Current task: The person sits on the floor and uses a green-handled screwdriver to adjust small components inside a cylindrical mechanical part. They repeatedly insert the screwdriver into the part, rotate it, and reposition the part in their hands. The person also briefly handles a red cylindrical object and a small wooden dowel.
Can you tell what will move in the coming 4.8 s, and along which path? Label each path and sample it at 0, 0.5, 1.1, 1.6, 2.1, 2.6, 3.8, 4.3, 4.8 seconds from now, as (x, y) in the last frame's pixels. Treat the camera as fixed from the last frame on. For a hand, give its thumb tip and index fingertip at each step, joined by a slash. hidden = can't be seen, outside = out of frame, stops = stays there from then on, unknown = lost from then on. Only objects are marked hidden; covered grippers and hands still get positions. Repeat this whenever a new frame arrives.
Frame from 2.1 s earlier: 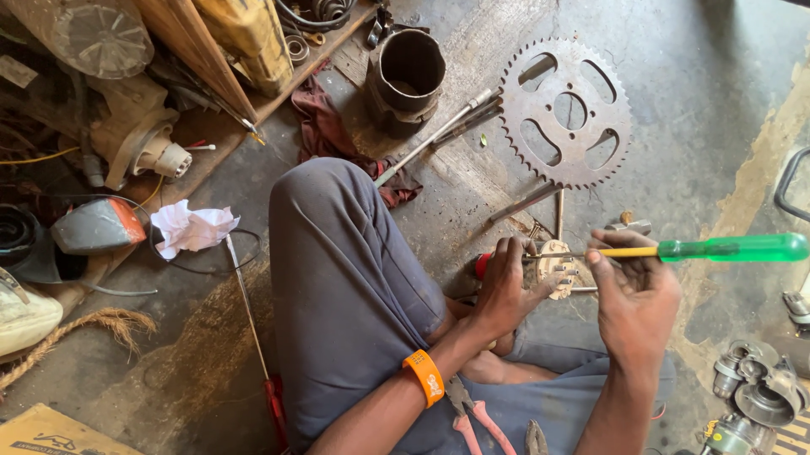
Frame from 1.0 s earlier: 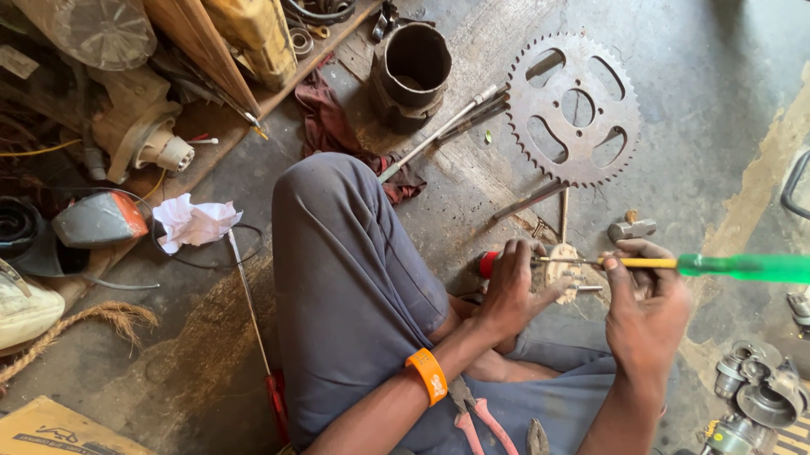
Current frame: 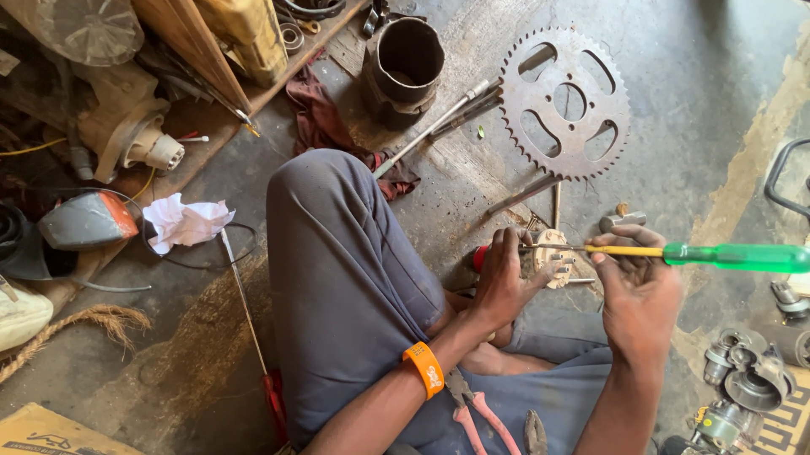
green-handled screwdriver: (664, 253) (697, 241) (583, 247) stops
red cylindrical motor body: (485, 259) hidden hidden (493, 261) (485, 260) (483, 263) (534, 279) (525, 290) (534, 301)
beige round end housing with studs: (551, 258) (546, 258) (547, 271) (553, 255) (551, 261) (549, 268) (587, 290) (572, 297) (578, 304)
small metal screw: hidden hidden hidden hidden (534, 258) (601, 241) hidden hidden hidden
left hand: (556, 271)/(528, 241) (547, 268)/(520, 242) (548, 278)/(523, 252) (549, 275)/(531, 250) (558, 285)/(532, 252) (559, 287)/(521, 247) (580, 306)/(582, 254) (544, 315)/(553, 266) (553, 318)/(557, 280)
right hand: (594, 253)/(616, 229) (636, 260)/(649, 240) (589, 269)/(591, 260) (545, 260)/(556, 260) (549, 265)/(556, 258) (609, 249)/(612, 238) (524, 303)/(535, 280) (530, 324)/(536, 299) (585, 343)/(605, 262)

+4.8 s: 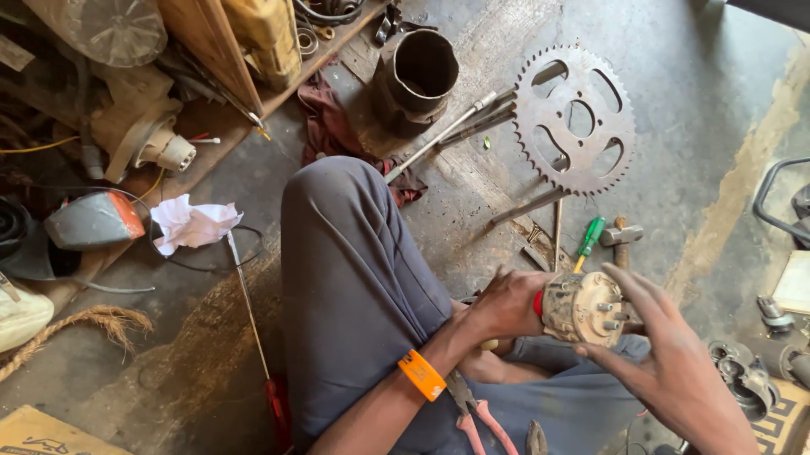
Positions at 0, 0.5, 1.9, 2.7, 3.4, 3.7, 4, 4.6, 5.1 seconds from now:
red cylindrical motor body: (539, 303) (555, 319) (577, 334) (573, 331) (574, 332) (575, 335) (572, 332) (570, 339) (571, 340)
beige round end housing with studs: (583, 308) (600, 317) (674, 341) (704, 370) (676, 343) (665, 341) (634, 337) (620, 342) (617, 348)
left hand: (558, 321)/(563, 283) (588, 364)/(588, 272) (592, 371)/(587, 294) (596, 356)/(598, 285) (580, 340)/(594, 287) (569, 330)/(595, 288) (577, 339)/(595, 287) (587, 348)/(598, 293) (586, 346)/(600, 293)
right hand: (594, 348)/(616, 268) (606, 345)/(620, 274) (647, 376)/(672, 298) (719, 415)/(707, 336) (722, 358)/(689, 309) (714, 346)/(682, 300) (638, 339)/(654, 300) (612, 355)/(645, 306) (611, 366)/(648, 317)

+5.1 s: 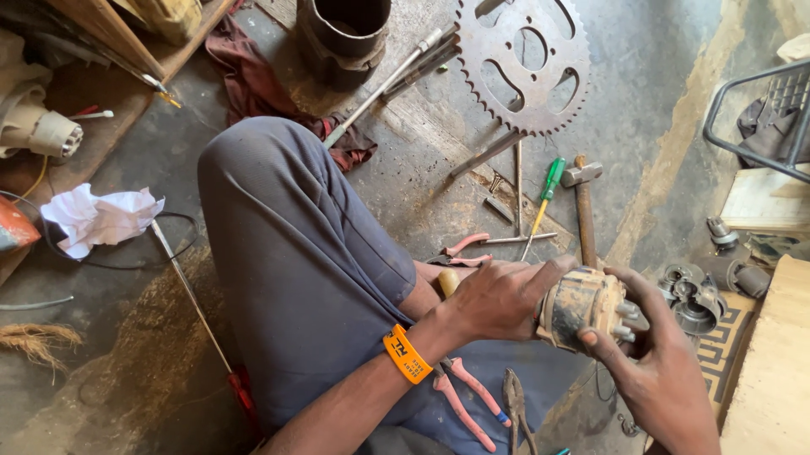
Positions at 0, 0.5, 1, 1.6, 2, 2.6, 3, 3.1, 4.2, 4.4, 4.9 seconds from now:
red cylindrical motor body: (542, 310) (544, 314) (540, 315) (524, 297) (526, 297) (510, 281) (505, 269) (503, 263) (465, 212) (464, 207) (460, 201)
beige round end housing with studs: (587, 312) (588, 319) (584, 317) (560, 294) (560, 295) (545, 283) (538, 269) (537, 262) (500, 234) (495, 233) (493, 228)
left hand: (556, 313)/(568, 258) (559, 316)/(574, 260) (554, 317)/(568, 261) (557, 351)/(545, 265) (552, 348)/(536, 263) (531, 290)/(532, 237) (513, 262)/(522, 223) (510, 255)/(520, 219) (481, 243)/(466, 216) (500, 241)/(476, 212) (494, 219)/(469, 200)
right hand: (582, 330)/(614, 275) (586, 352)/(620, 282) (578, 348)/(608, 281) (567, 266)/(578, 278) (573, 270)/(576, 262) (560, 281)/(545, 235) (551, 269)/(534, 227) (545, 264)/(532, 227) (497, 249)/(502, 208) (497, 258)/(500, 211) (499, 268)/(499, 213)

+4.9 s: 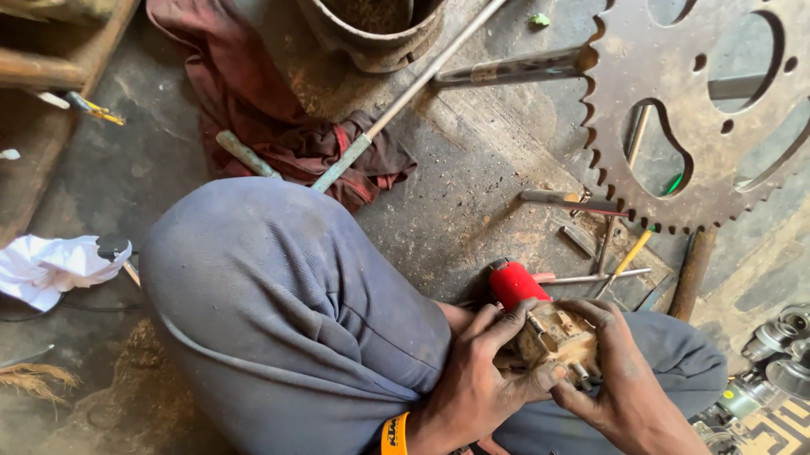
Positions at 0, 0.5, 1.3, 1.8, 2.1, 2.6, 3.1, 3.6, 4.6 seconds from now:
red cylindrical motor body: (518, 287) (514, 307) outside outside outside (572, 336) (542, 307) (554, 304) (524, 293)
beige round end housing with studs: (558, 345) (557, 356) outside outside outside (587, 367) (580, 282) (602, 270) (584, 306)
left hand: (565, 376)/(531, 301) (558, 381)/(541, 318) outside outside outside (560, 380)/(542, 330) (561, 281)/(526, 253) (599, 252)/(556, 247) (591, 356)/(549, 279)
right hand: (555, 381)/(570, 302) (547, 389)/(568, 301) outside outside outside (631, 371)/(596, 323) (638, 274)/(587, 256) (664, 273)/(611, 254) (562, 330)/(625, 268)

